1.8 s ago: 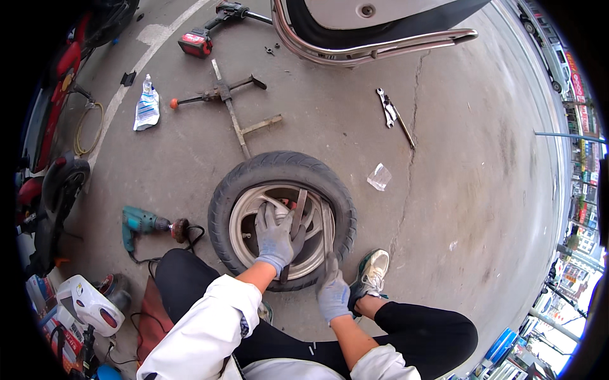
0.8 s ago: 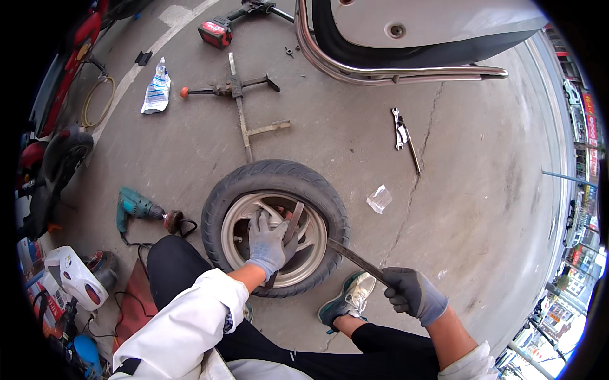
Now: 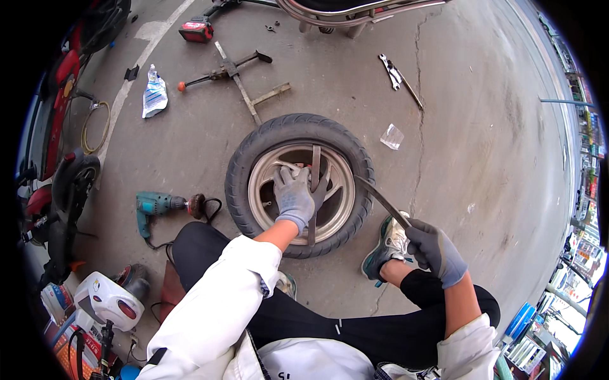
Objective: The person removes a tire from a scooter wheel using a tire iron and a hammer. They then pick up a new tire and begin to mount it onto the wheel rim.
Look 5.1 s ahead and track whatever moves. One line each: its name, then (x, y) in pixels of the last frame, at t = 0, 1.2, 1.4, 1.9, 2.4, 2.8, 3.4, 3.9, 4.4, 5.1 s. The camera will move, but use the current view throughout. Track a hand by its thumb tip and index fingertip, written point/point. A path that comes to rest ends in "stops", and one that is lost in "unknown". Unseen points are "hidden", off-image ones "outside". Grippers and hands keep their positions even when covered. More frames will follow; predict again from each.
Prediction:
scooter wheel with black tire and silver rim: (300, 186) (305, 187) (302, 188) (311, 190) (309, 188) (308, 186) (310, 187) (310, 187) (317, 189) (309, 190)
flat steel tire iron: (390, 209) (404, 187) (400, 192) (367, 195) (337, 204) (370, 178) (404, 184) (395, 182) (365, 204) (401, 192)
flat steel tire iron: (314, 193) (320, 193) (316, 195) (320, 179) stops
left hand: (328, 182)/(309, 172) (321, 186)/(311, 176) (320, 184)/(308, 174) (323, 165)/(305, 159) (290, 154)/(284, 110) (274, 165)/(253, 131) (264, 152)/(256, 142) (264, 156)/(256, 144) (267, 147)/(258, 129) (269, 158)/(255, 141)
right hand: (411, 232)/(405, 227) (424, 190)/(413, 196) (414, 191)/(408, 198) (364, 200)/(362, 207) (322, 222)/(337, 212) (399, 200)/(396, 177) (426, 189)/(435, 195) (409, 193)/(412, 205) (352, 233)/(356, 235) (425, 202)/(429, 203)

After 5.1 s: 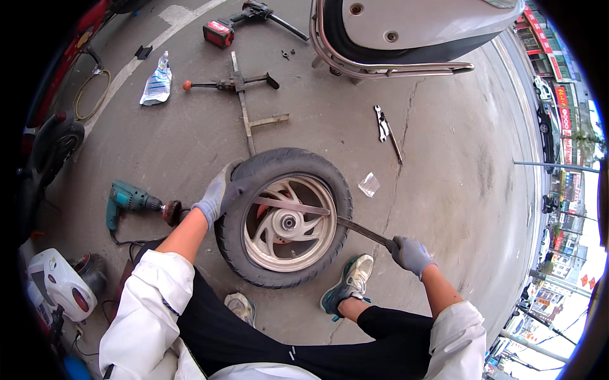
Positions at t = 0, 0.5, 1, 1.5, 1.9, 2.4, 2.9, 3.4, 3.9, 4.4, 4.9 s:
flat steel tire iron: (369, 235) (354, 234) (351, 242) (371, 235) (313, 251) (359, 242) (361, 271) (360, 272) (333, 254) (301, 231) (335, 134)
left hand: (254, 181)/(241, 161) (248, 182)/(239, 165) (265, 178)/(251, 155) (260, 175)/(249, 163) (256, 174)/(245, 163) (261, 183)/(254, 160) (304, 257)/(303, 253) (308, 255)/(307, 253) (315, 258)/(311, 246) (276, 284)/(283, 262) (288, 282)/(295, 266)
right hand: (391, 246)/(394, 247) (362, 246)/(359, 252) (360, 257)/(357, 268) (387, 245)/(394, 250) (309, 249)/(308, 255) (373, 266)/(376, 262) (382, 283)/(382, 289) (374, 284)/(377, 290) (339, 241)/(338, 224) (253, 211)/(259, 195) (344, 154)/(347, 147)

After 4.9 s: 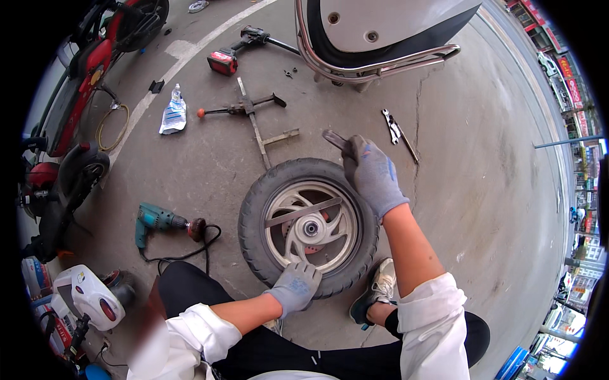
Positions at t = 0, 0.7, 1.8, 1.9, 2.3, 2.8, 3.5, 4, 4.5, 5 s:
scooter wheel with black tire and silver rim: (308, 228) (313, 226) (350, 255) (338, 251) (351, 245) (330, 255) (373, 245) (398, 226) (391, 233) (382, 231)
flat steel tire iron: (343, 144) (409, 201) stops
flat steel tire iron: (304, 212) (311, 208) (488, 221) (465, 263) (433, 296) (424, 269) (467, 282) (446, 250) (412, 245) (396, 239)
left hand: (310, 292)/(315, 276) (342, 299)/(332, 272) (377, 260)/(365, 254) (354, 254)/(345, 250) (372, 239)/(360, 232) (338, 261)/(332, 255) (411, 236)/(396, 234) (436, 214)/(424, 232) (423, 229)/(406, 230) (405, 237)/(388, 248)
right hand: (348, 161)/(351, 154) (330, 216)/(328, 209) (489, 260)/(478, 260) (473, 300)/(461, 287) (448, 330)/(427, 325) (441, 275)/(421, 285) (473, 295)/(452, 294) (435, 258)/(430, 257) (385, 247)/(404, 253) (391, 249)/(385, 252)

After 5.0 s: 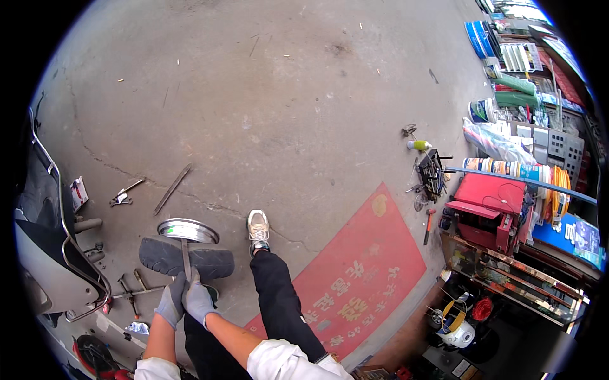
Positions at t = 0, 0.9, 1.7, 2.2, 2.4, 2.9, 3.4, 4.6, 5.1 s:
scooter wheel with black tire and silver rim: (187, 252) (207, 223) (210, 211) (210, 211) (210, 211) (210, 211) (200, 216) (177, 255) (171, 272)
flat steel tire iron: (187, 263) (205, 179) hidden hidden hidden hidden hidden (178, 219) (137, 301)
red hammer with orange and black handle: (428, 225) (428, 225) (428, 225) (428, 225) (432, 226) (440, 242) (397, 229) (306, 172) (306, 172)
left hand: (181, 273)/(190, 274) (212, 147)/(209, 171) (189, 301)/(186, 308) (322, 305)/(318, 312) (341, 307)/(336, 313) outside (261, 231)/(257, 234) (170, 207)/(176, 231) (141, 315)/(142, 324)
right hand: (188, 282)/(195, 268) (359, 264)/(354, 267) (384, 316)/(380, 323) (425, 248)/(427, 248) (422, 239)/(423, 241) (430, 250)/(429, 253) (393, 239)/(393, 241) (198, 275)/(199, 241) (188, 308)/(184, 278)

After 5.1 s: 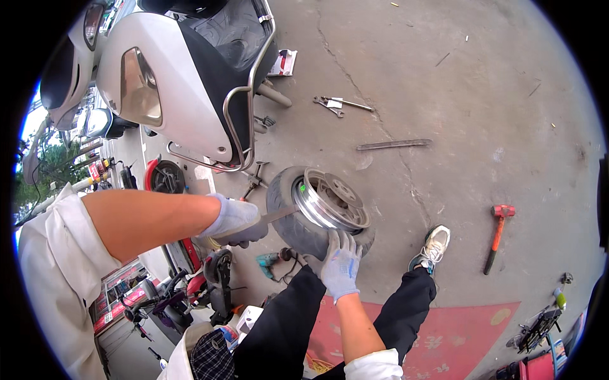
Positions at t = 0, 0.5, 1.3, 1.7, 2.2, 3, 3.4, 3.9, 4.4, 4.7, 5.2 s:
scooter wheel with black tire and silver rim: (321, 211) (324, 215) (330, 209) (331, 208) (338, 208) (345, 200) (327, 211) (339, 195) (347, 187) (309, 196) (318, 202)
flat steel tire iron: (272, 217) (274, 227) (305, 223) (301, 214) (322, 219) (334, 216) (310, 225) (325, 196) (338, 178) (287, 190) (304, 193)
red hammer with orange and black handle: (498, 236) (498, 236) (498, 236) (504, 235) (474, 249) hidden (406, 240) hidden (352, 256) (364, 257) (358, 243)
left hand: (263, 232)/(253, 239) (260, 257)/(249, 263) (288, 255)/(285, 264) (283, 248)/(281, 262) (311, 251)/(303, 260) (323, 244)/(320, 252) (302, 247)/(304, 255) (320, 213)/(322, 222) (325, 204)/(322, 209) (279, 212)/(281, 212) (292, 229)/(293, 226)
right hand: (311, 258)/(336, 232) (322, 261)/(351, 231) (382, 230)/(394, 221) (493, 239)/(501, 239) (474, 236)/(472, 243) unknown

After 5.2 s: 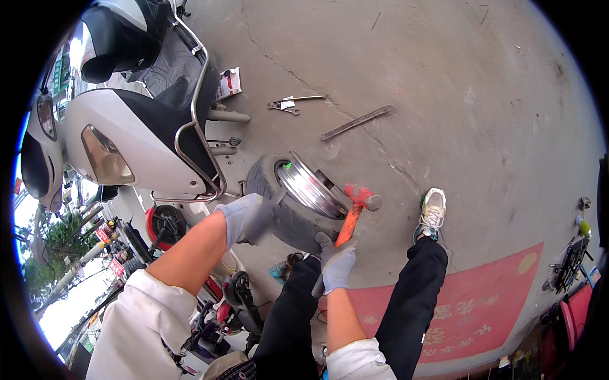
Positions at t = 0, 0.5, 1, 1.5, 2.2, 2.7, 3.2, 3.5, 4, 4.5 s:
scooter wheel with black tire and silver rim: (300, 201) (328, 210) (321, 189) (320, 189) (305, 190) (300, 195) (296, 193) (301, 199) (303, 195) (310, 195)
flat steel tire iron: (276, 199) (299, 217) (305, 192) (299, 191) (303, 192) (302, 203) (297, 197) (293, 207) (301, 201) (304, 200)
red hammer with orange and black handle: (344, 232) (389, 224) (378, 195) (367, 182) (347, 149) (324, 225) hidden (404, 193) (343, 234) hidden
left hand: (273, 236)/(274, 232) (297, 233)/(290, 242) (317, 214)/(311, 224) (296, 218)/(293, 222) (306, 211)/(312, 214) (307, 223)/(306, 227) (301, 223)/(305, 224) (295, 230)/(298, 233) (302, 225)/(305, 227) (311, 220)/(316, 226)
right hand: (322, 233)/(344, 235) (362, 215)/(371, 228) (362, 189)/(375, 201) (353, 183)/(369, 192) (371, 164)/(390, 177) (342, 228)/(360, 222) unknown

